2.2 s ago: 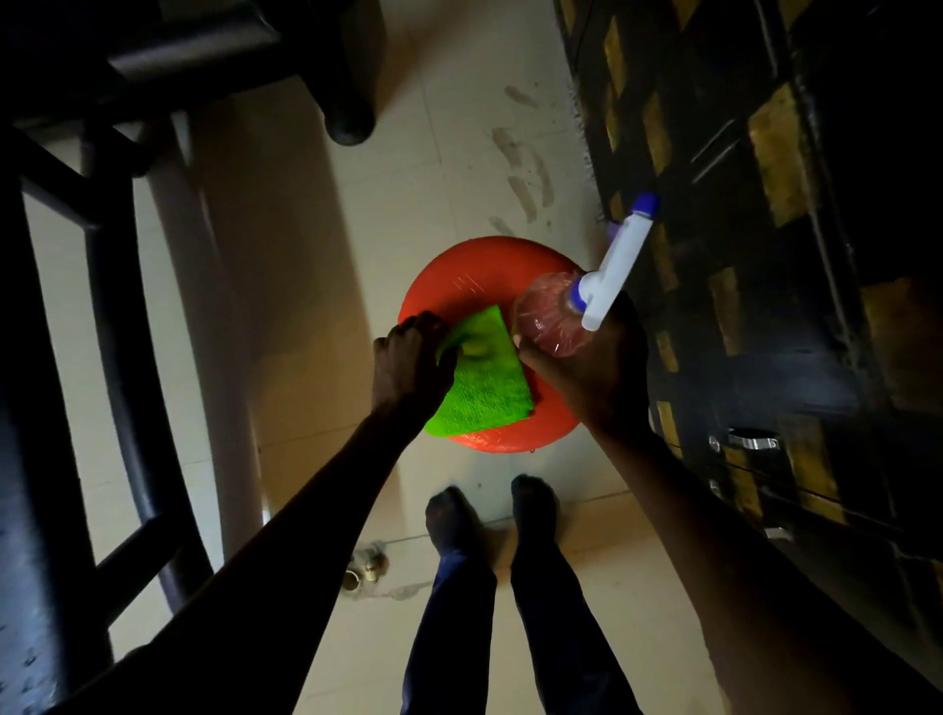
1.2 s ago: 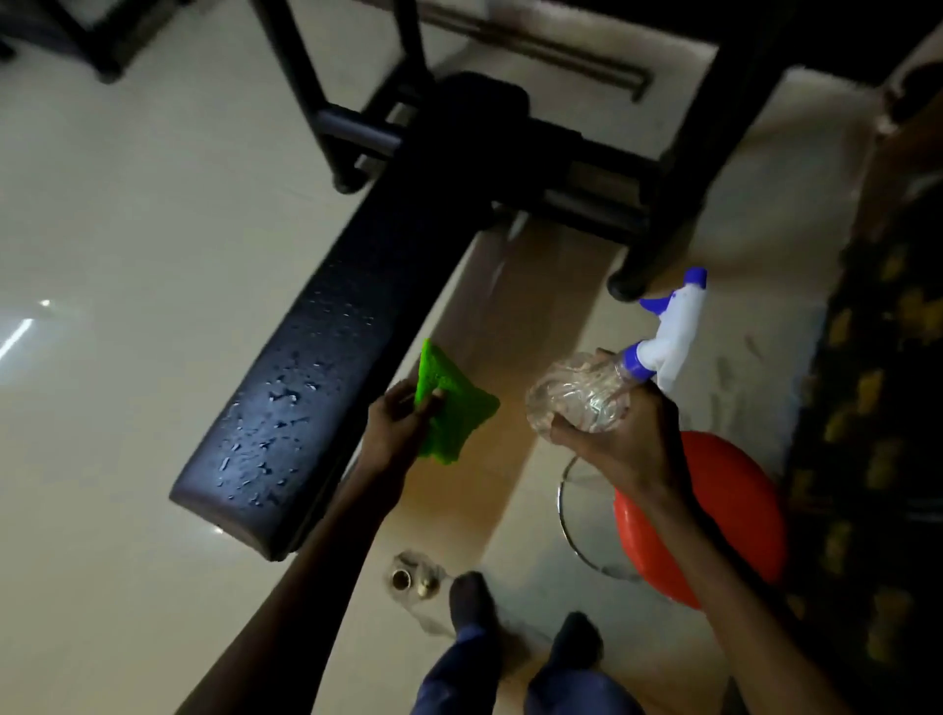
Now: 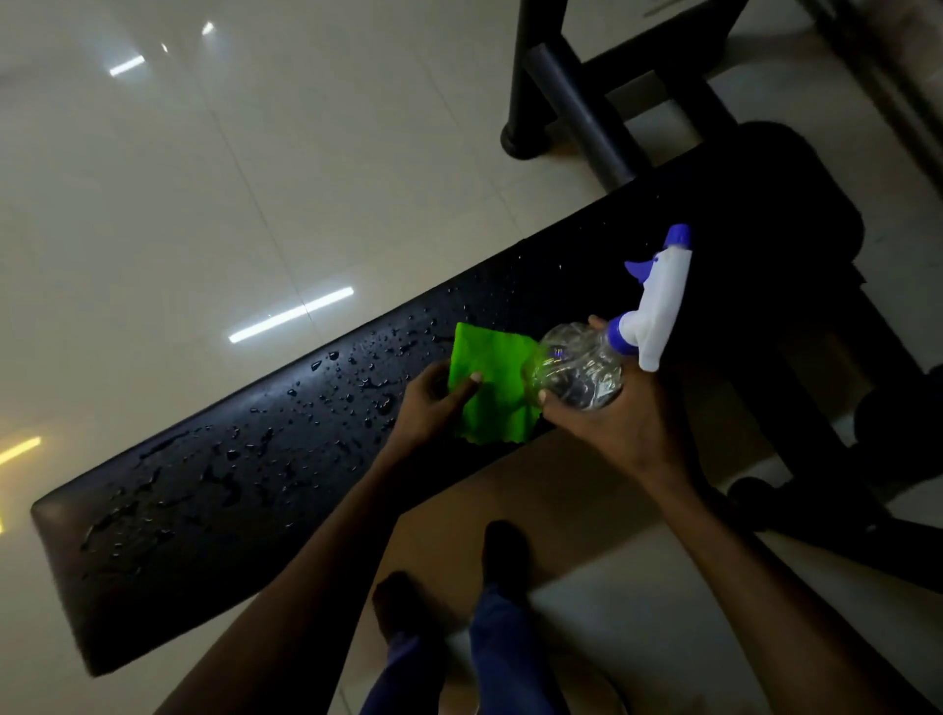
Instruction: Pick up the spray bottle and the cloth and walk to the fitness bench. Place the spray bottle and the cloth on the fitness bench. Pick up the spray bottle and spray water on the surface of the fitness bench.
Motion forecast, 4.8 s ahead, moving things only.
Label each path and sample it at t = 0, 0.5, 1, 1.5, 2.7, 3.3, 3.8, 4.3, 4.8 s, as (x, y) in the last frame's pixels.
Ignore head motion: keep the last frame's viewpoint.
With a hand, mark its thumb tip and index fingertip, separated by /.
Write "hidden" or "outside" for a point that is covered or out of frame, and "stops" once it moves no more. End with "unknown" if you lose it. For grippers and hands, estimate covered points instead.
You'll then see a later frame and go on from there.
clear spray bottle with white and blue trigger: (606, 346) (543, 350) (433, 440) (499, 541) (232, 653) outside (445, 677) (532, 560) (593, 385)
left hand: (476, 377)/(467, 371) (496, 472)/(455, 381) (442, 555)/(398, 450) (358, 527)/(333, 460) (183, 617)/(146, 568) (178, 640)/(132, 596) (313, 562)/(281, 504) (427, 490)/(415, 455) (484, 379)/(461, 371)
right hand: (540, 398)/(592, 327) (482, 417)/(519, 344) (376, 371)/(409, 340) (398, 460)/(417, 448) (124, 592)/(155, 596) (142, 695)/(170, 683) (349, 580)/(370, 589) (470, 499)/(489, 486) (564, 356)/(595, 306)

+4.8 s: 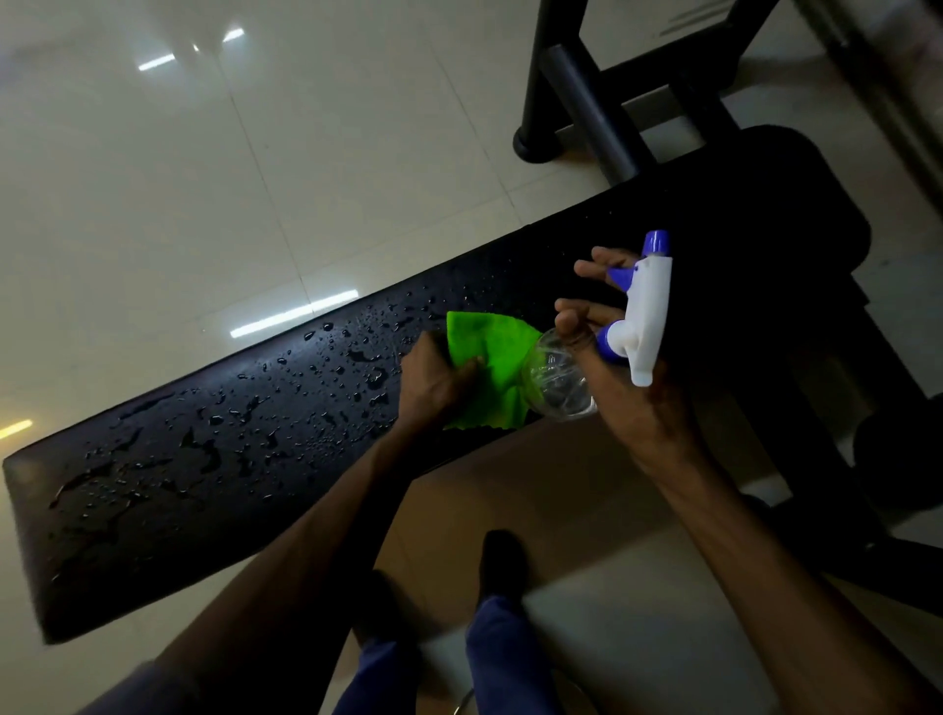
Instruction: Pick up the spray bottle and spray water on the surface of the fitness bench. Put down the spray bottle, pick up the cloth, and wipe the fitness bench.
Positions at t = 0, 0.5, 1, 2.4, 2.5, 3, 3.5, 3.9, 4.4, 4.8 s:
clear spray bottle with white and blue trigger: (589, 357) (531, 345) (528, 342) (608, 336) stops
green cloth: (491, 369) (391, 390) (373, 434) (378, 417) (394, 415) (389, 359) (383, 328) (375, 322) (336, 342) (334, 342)
left hand: (479, 358)/(456, 349) (387, 378)/(389, 357) (356, 422)/(357, 392) (300, 451)/(299, 433) (303, 444)/(294, 414) (312, 435)/(287, 391) (312, 433)/(280, 390) (295, 428)/(267, 388) (287, 439)/(255, 395) (251, 448)/(219, 409)
right hand: (561, 322)/(596, 275) (482, 302)/(517, 257) (471, 370)/(550, 298) (367, 408)/(379, 381) (363, 415)/(367, 364) (361, 353)/(370, 306) (349, 323)/(364, 282) (334, 312)/(348, 279) (297, 344)/(301, 309) (287, 334)/(296, 311)

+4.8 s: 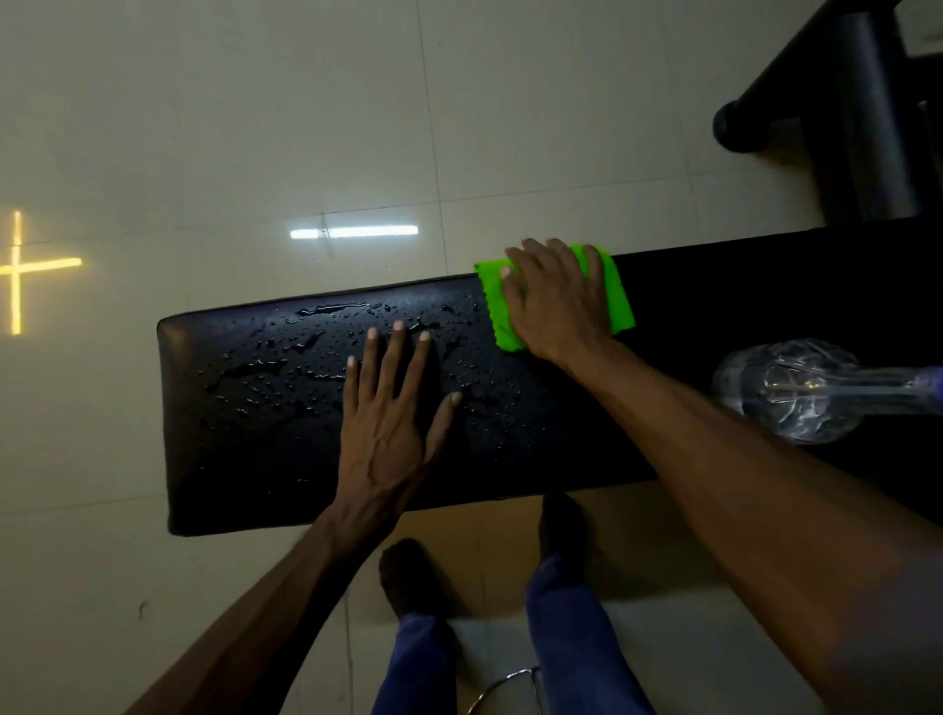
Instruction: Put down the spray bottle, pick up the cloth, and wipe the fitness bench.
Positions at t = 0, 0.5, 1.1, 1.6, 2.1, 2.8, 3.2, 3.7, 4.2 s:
green cloth: (554, 299) (491, 309) (454, 353) (444, 343) (410, 333) (372, 322) (365, 324) (318, 329) (281, 331)
left hand: (450, 395)/(418, 338) (401, 406)/(373, 348) (351, 417)/(326, 358) (341, 425)/(314, 367) (286, 429)/(263, 377) (288, 434)/(258, 381) (261, 457)/(235, 403) (254, 466)/(228, 415) (235, 484)/(208, 430)
right hand: (509, 274)/(513, 248) (445, 299)/(450, 263) (415, 365)/(404, 310) (408, 354)/(392, 302) (371, 345)/(358, 293) (317, 308)/(315, 267) (316, 316)/(309, 273) (262, 321)/(256, 277) (220, 329)/(215, 283)

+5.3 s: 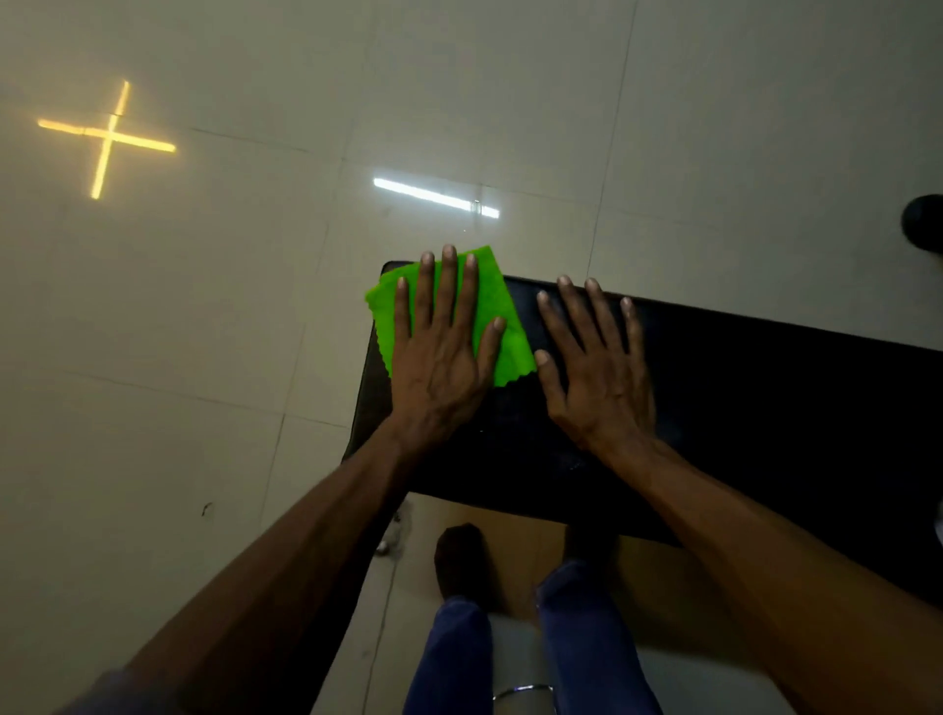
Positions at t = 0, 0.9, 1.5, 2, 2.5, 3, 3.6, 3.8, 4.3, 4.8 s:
green cloth: (449, 321) (426, 317) (417, 429) (414, 452) (442, 453) (463, 456) (467, 448) (495, 451) (542, 462) (528, 453)
left hand: (492, 321)/(462, 263) (438, 320)/(409, 267) (451, 435)/(426, 381) (455, 462)/(432, 406) (486, 467)/(472, 409) (507, 474)/(501, 416) (513, 447)/(472, 393) (537, 448)/(510, 389) (584, 460)/(574, 398) (444, 417)/(431, 354)
right hand: (546, 349)/(553, 290) (546, 351)/(555, 291) (546, 350)/(554, 291) (547, 351)/(556, 291) (547, 350)/(557, 290) (546, 351)/(555, 291) (649, 377)/(655, 319) (655, 378)/(661, 320) (656, 378)/(659, 322) (542, 409)/(560, 351)

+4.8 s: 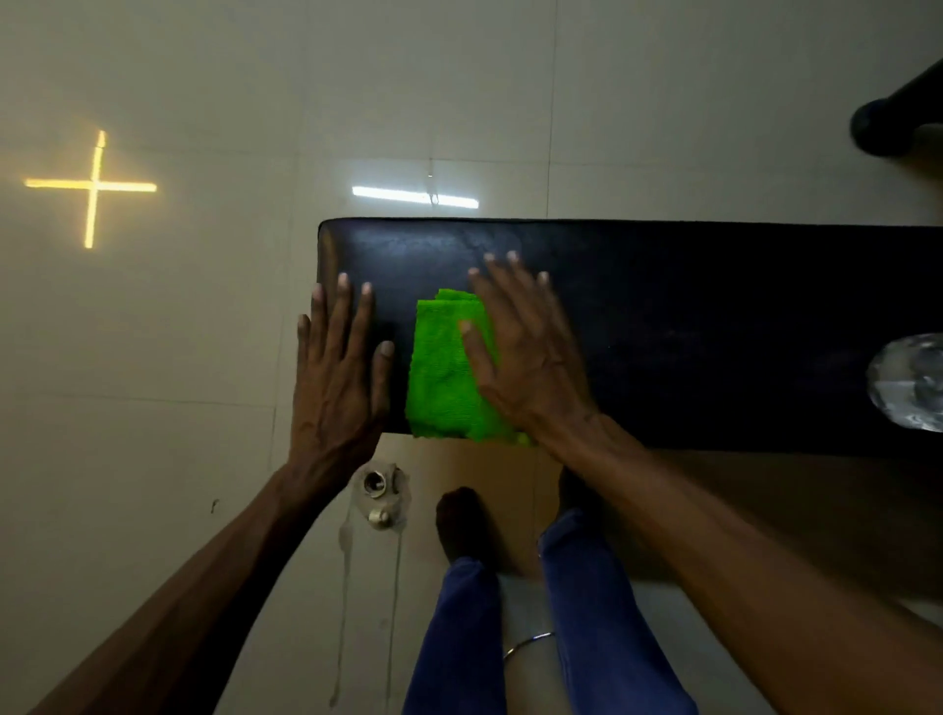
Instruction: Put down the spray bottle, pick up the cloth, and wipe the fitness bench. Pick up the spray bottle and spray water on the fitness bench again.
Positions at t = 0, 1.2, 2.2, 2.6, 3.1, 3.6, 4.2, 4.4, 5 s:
clear spray bottle with white and blue trigger: (909, 382) (909, 382) (909, 382) (909, 382) (909, 382) (909, 382) outside outside outside
green cloth: (464, 369) (541, 349) (659, 397) (753, 355) (775, 358) (811, 378) (816, 392) (812, 398) (786, 381)
left hand: (381, 345)/(361, 289) (455, 353)/(448, 299) (592, 352)/(589, 295) (643, 347)/(638, 292) (659, 345)/(652, 291) (770, 342)/(765, 289) (856, 377)/(864, 334) (855, 368)/(852, 339) (901, 393)/(916, 332)
right hand: (468, 323)/(480, 270) (492, 342)/(497, 287) (615, 389)/(624, 334) (714, 331)/(738, 282) (738, 336)/(761, 285) (819, 403)/(800, 377) outside outside outside

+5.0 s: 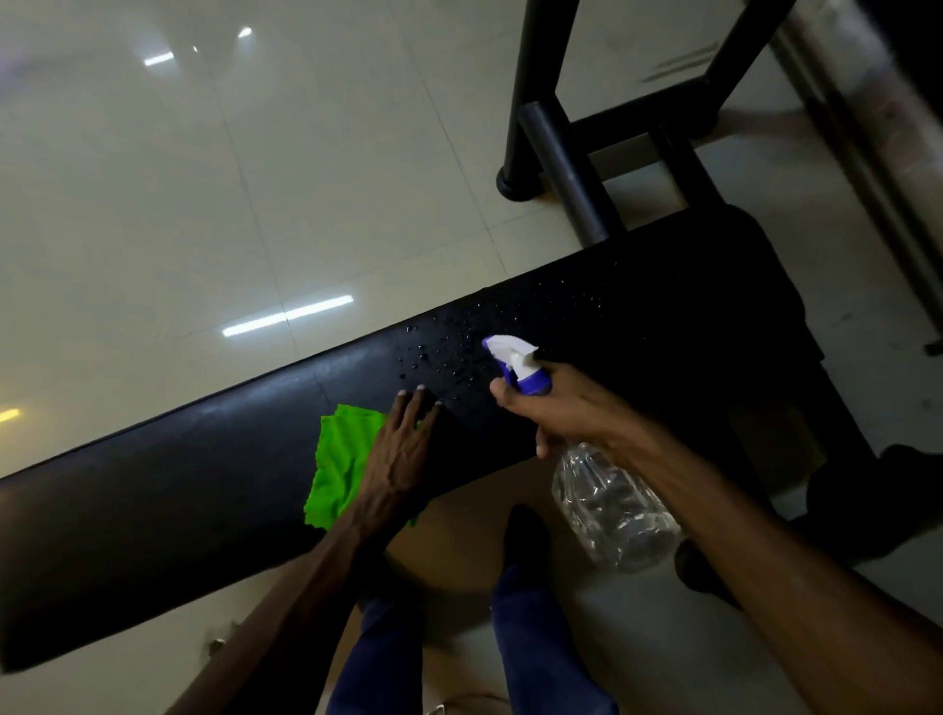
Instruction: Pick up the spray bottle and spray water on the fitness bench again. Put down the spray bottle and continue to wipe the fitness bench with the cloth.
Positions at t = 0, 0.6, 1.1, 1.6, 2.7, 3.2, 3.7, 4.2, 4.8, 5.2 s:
clear spray bottle with white and blue trigger: (586, 464) (643, 463) (739, 440) (809, 476) (667, 582) (571, 499) (289, 415) (221, 418) stops
left hand: (436, 441)/(437, 391) (520, 423)/(511, 361) (593, 390)/(586, 330) (650, 395)/(652, 334) (522, 455)/(527, 398) (450, 435)/(439, 386) (258, 497)/(232, 456) (231, 507)/(203, 469) (286, 524)/(268, 488) (311, 520)/(303, 480)
right hand: (491, 378)/(502, 375) (571, 371)/(580, 378) (707, 336)/(715, 353) (825, 360)/(814, 390) (610, 480)/(623, 497) (522, 441)/(536, 425) (229, 385)/(247, 342) (161, 430)/(185, 350) (391, 463)/(400, 420) (397, 450)/(401, 434)

